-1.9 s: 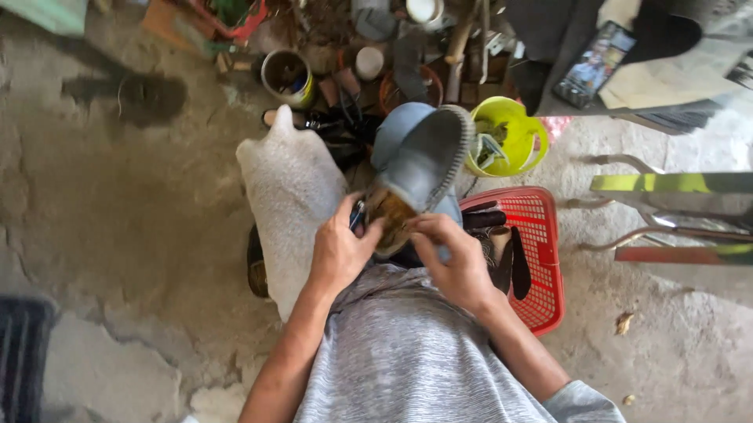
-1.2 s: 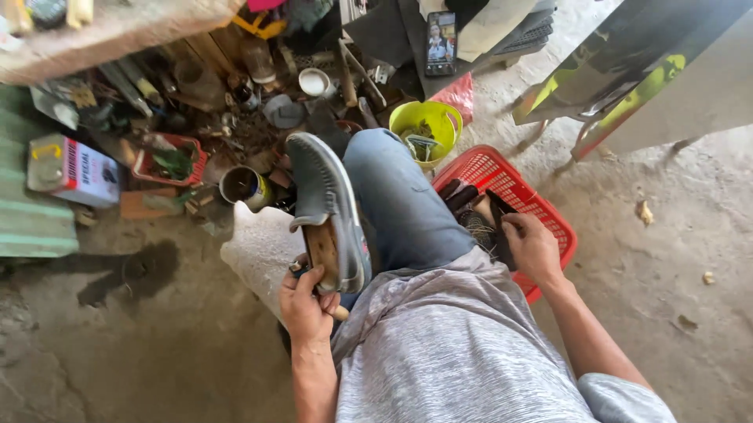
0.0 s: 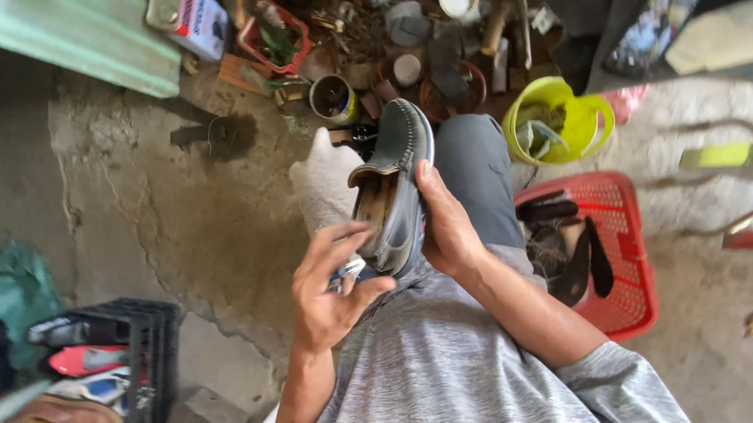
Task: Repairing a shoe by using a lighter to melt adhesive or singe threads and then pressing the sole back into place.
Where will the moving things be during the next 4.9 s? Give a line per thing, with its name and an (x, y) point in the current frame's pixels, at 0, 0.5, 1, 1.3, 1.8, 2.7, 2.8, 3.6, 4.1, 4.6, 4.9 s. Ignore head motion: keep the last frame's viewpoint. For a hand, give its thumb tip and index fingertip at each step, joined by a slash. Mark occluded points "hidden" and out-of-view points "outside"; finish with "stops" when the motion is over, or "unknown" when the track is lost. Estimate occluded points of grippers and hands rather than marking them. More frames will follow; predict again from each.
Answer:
grey leather loafer: (394, 186) (430, 175) (385, 204) (383, 206) (402, 200) (403, 188) (403, 189) (432, 169) (455, 158) (465, 171) (470, 171)
blue lighter: (346, 274) (378, 237) (348, 218) (345, 217) (355, 227) (348, 231) (346, 234) (349, 244) (350, 229) (352, 235) (357, 234)
left hand: (390, 283)/(368, 238) (418, 219)/(400, 247) (381, 211)/(386, 232) (378, 210)/(384, 227) (385, 219)/(381, 217) (379, 225)/(381, 244) (380, 227)/(380, 247) (381, 236)/(379, 239) (403, 252)/(377, 221) (393, 224)/(374, 243) (397, 225)/(377, 244)
right hand: (422, 166)/(396, 158) (457, 147)/(431, 144) (387, 255)/(407, 182) (387, 255)/(414, 185) (418, 244)/(432, 167) (408, 257)/(440, 204) (406, 257)/(440, 209) (447, 212)/(422, 199) (434, 212)/(436, 179) (448, 226)/(449, 183) (449, 228)/(454, 173)

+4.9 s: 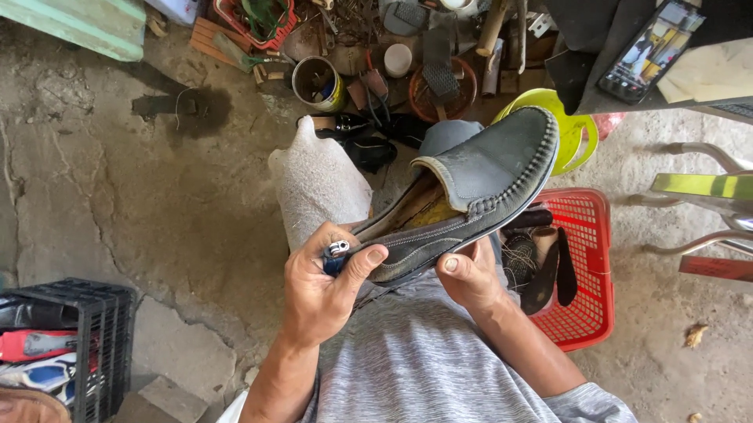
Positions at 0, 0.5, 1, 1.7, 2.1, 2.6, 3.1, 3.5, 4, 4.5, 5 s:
grey leather loafer: (459, 197) (412, 224) (404, 220) (351, 237) (386, 247) (389, 244) (386, 238) (386, 241) (399, 221) (383, 199) (436, 183)
blue lighter: (335, 256) (297, 277) (314, 250) (292, 245) (318, 265) (325, 261) (332, 275) (325, 282) (339, 280) (345, 308) (346, 276)
wooden-handled awl: hidden hidden hidden (273, 243) (298, 272) hidden hidden hidden hidden hidden hidden
left hand: (379, 249)/(356, 267) (339, 280)/(325, 282) (349, 245)/(327, 204) (319, 231)/(336, 251) (352, 274)/(354, 269) (370, 262)/(344, 261) (384, 269)/(374, 252) (368, 276)/(365, 269) (380, 270)/(358, 292) (387, 296)/(355, 305) (381, 273)/(362, 280)
right hand: (432, 255)/(441, 195) (474, 252)/(452, 182) (415, 273)/(458, 185) (396, 291)/(402, 229) (391, 277)/(384, 233) (392, 284)/(397, 239) (392, 274)/(411, 200) (396, 285)/(421, 228) (406, 290)/(413, 257) (415, 275)/(378, 248) (417, 277)/(411, 229)

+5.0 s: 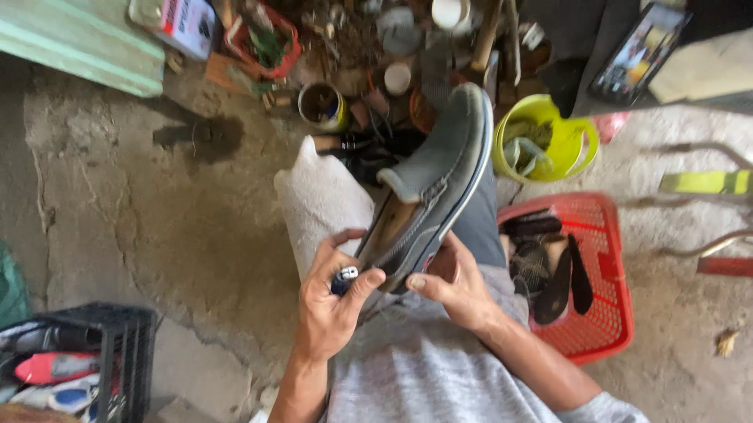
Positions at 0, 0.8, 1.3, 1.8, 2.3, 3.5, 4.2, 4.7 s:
grey leather loafer: (429, 188) (340, 192) (254, 265) (246, 252) stops
grey leather loafer: hidden (312, 271) (312, 271) (312, 271) (312, 273) (237, 222) (245, 182) (249, 179)
blue lighter: (344, 280) (302, 293) (266, 292) hidden hidden hidden hidden hidden
wooden-handled awl: hidden hidden hidden hidden hidden (308, 365) (303, 347) (301, 341)
left hand: (376, 275)/(360, 283) (334, 285)/(313, 298) (275, 283)/(274, 292) (313, 292)/(309, 294) (327, 314)/(324, 312) (224, 323)/(290, 300) (203, 289)/(281, 294) (202, 282)/(275, 271)
right hand: (412, 278)/(407, 233) (391, 280)/(394, 217) (420, 232)/(427, 199) (407, 227)/(415, 195) (403, 229)/(411, 195) (275, 333)/(259, 247) (290, 286)/(272, 209) (285, 273)/(273, 198)

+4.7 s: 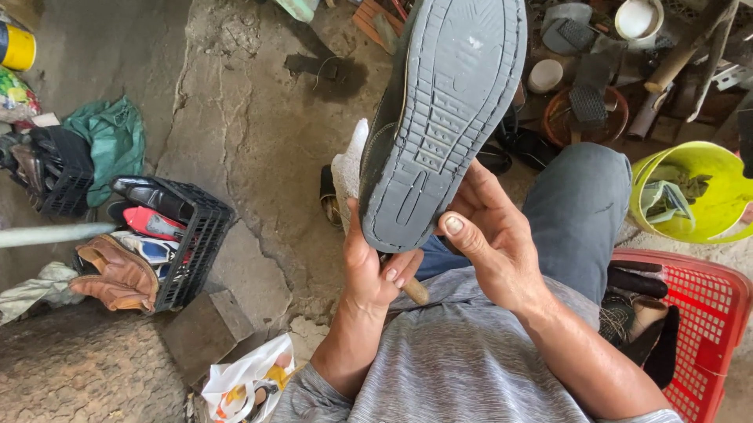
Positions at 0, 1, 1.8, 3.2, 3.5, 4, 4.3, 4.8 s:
grey leather loafer: (445, 118) (455, 120) (424, 180) (505, 177) (509, 186) (501, 186) (508, 190) (525, 195)
blue lighter: hidden hidden hidden (402, 296) (394, 309) (381, 307) (385, 314) (383, 320)
wooden-handled awl: (413, 289) (418, 289) (390, 297) (386, 315) (380, 331) (365, 335) (369, 342) (367, 348)
left hand: (342, 199)/(416, 215) (350, 198)/(422, 232) (327, 249)/(381, 235) (439, 282)/(417, 246) (428, 299)/(395, 256) (438, 307)/(381, 253) (426, 301)/(384, 262) (409, 296)/(386, 271)
right hand: (446, 218)/(454, 144) (459, 222)/(463, 148) (496, 221)/(503, 148) (525, 226)/(462, 180) (542, 233)/(498, 194) (536, 229)/(479, 190) (544, 232)/(484, 194) (545, 255)/(499, 214)

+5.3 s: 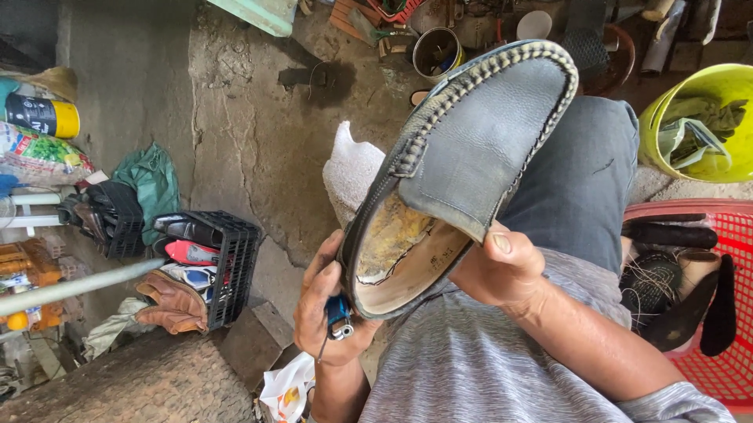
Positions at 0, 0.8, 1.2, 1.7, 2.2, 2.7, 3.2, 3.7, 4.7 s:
grey leather loafer: (456, 180) (437, 176) (416, 151) (410, 148) (405, 159) (411, 167) (380, 205) (372, 235) (395, 245)
blue lighter: (339, 317) (337, 309) (326, 285) (319, 278) (325, 274) (355, 275) (338, 255) (327, 269) (356, 255)
left hand: (382, 307)/(330, 272) (390, 308)/(327, 262) (361, 274)/(345, 255) (346, 249)/(340, 267) (357, 246)/(342, 252) (397, 262)/(370, 271) (380, 247)/(364, 242) (365, 249)/(348, 253) (387, 250)/(373, 264)
right hand: (490, 242)/(417, 206) (481, 211)/(419, 184) (430, 232)/(398, 179) (405, 248)/(412, 172) (433, 256)/(400, 188) (433, 216)/(406, 214) (424, 199)/(394, 250) (388, 281)/(394, 197) (423, 236)/(416, 200)

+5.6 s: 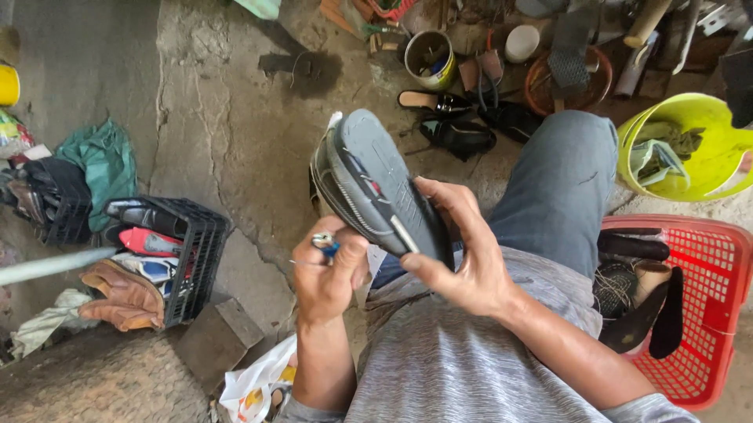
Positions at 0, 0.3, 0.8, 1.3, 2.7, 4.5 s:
grey leather loafer: (379, 194) (391, 189) (508, 156) (520, 160) (546, 183) (546, 183)
blue lighter: (326, 244) (345, 243) (270, 238) (277, 296) (352, 214) hidden
wooden-handled awl: (308, 263) (306, 267) (302, 272) (283, 317) (358, 252) hidden
left hand: (359, 241)/(362, 241) (377, 234)/(380, 222) (279, 224)/(277, 215) (281, 286)/(281, 276) (337, 198)/(360, 197) (358, 201)/(331, 186)
right hand: (406, 259)/(420, 185) (431, 239)/(423, 177) (565, 173)/(533, 159) (564, 155)/(532, 151) (449, 218)/(450, 193) outside

